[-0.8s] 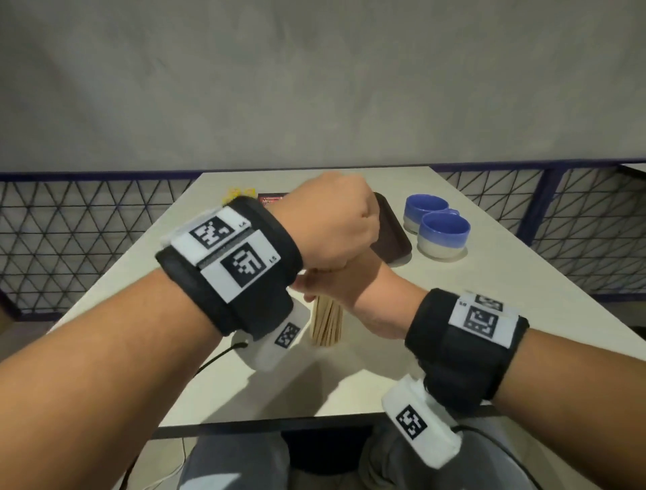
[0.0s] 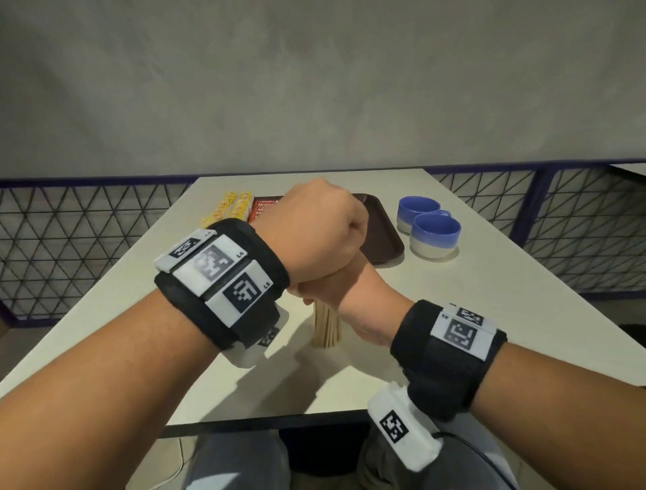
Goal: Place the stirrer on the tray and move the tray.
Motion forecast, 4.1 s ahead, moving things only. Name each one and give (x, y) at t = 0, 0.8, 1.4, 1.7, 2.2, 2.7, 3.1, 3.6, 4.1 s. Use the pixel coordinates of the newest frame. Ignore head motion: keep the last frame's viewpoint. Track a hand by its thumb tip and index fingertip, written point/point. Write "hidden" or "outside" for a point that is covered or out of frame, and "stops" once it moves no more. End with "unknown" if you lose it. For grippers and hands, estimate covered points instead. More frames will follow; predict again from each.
bundle of wooden stirrers: (325, 313) (311, 213) (300, 209) (339, 206) (352, 204) (349, 211) stops
left hand: (350, 226)/(358, 246) (337, 129)/(313, 142) (301, 148)/(281, 160) (241, 145)/(263, 161) (236, 181)/(255, 184) (245, 193)/(259, 191) stops
right hand: (295, 286)/(300, 279) (289, 280)/(302, 265) (304, 249)/(309, 229) (349, 242)/(345, 224) (357, 228)/(362, 225) (341, 209)/(358, 214) (337, 216)/(358, 211) (358, 226)/(368, 221) (366, 232)/(364, 234)

